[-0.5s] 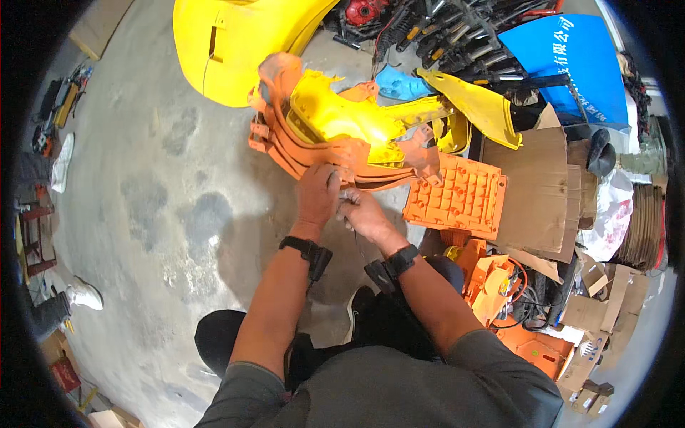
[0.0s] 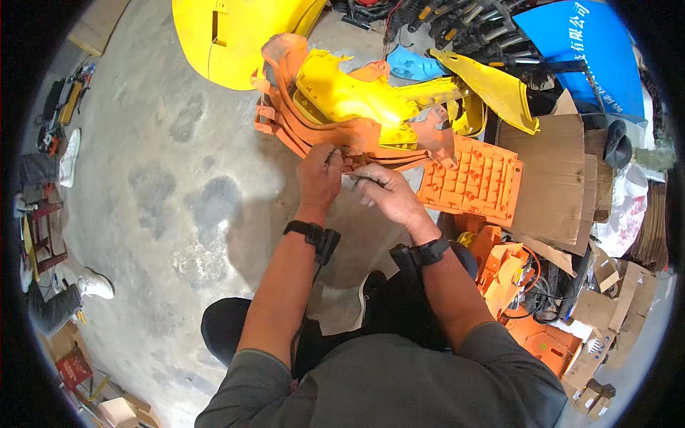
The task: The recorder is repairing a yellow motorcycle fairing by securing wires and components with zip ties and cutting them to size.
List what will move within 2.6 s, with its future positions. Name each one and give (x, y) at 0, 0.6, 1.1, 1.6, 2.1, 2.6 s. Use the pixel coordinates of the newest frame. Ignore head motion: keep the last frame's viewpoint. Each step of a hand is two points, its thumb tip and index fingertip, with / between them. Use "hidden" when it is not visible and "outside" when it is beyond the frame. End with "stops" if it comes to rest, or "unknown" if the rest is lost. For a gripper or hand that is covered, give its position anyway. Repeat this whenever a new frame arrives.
thin black tie wire: (355, 177) (356, 158) (368, 157) (361, 155) (323, 180) (308, 168)
left hand: (338, 153)/(335, 149) (351, 154)/(351, 149) (360, 155)/(359, 149) (348, 161)/(347, 159) (332, 183)/(331, 180) (321, 170)/(322, 170)
right hand: (363, 185)/(353, 180) (361, 171)/(358, 176) (379, 161)/(377, 163) (373, 145)/(369, 147) (331, 162)/(331, 157) (328, 177)/(325, 170)

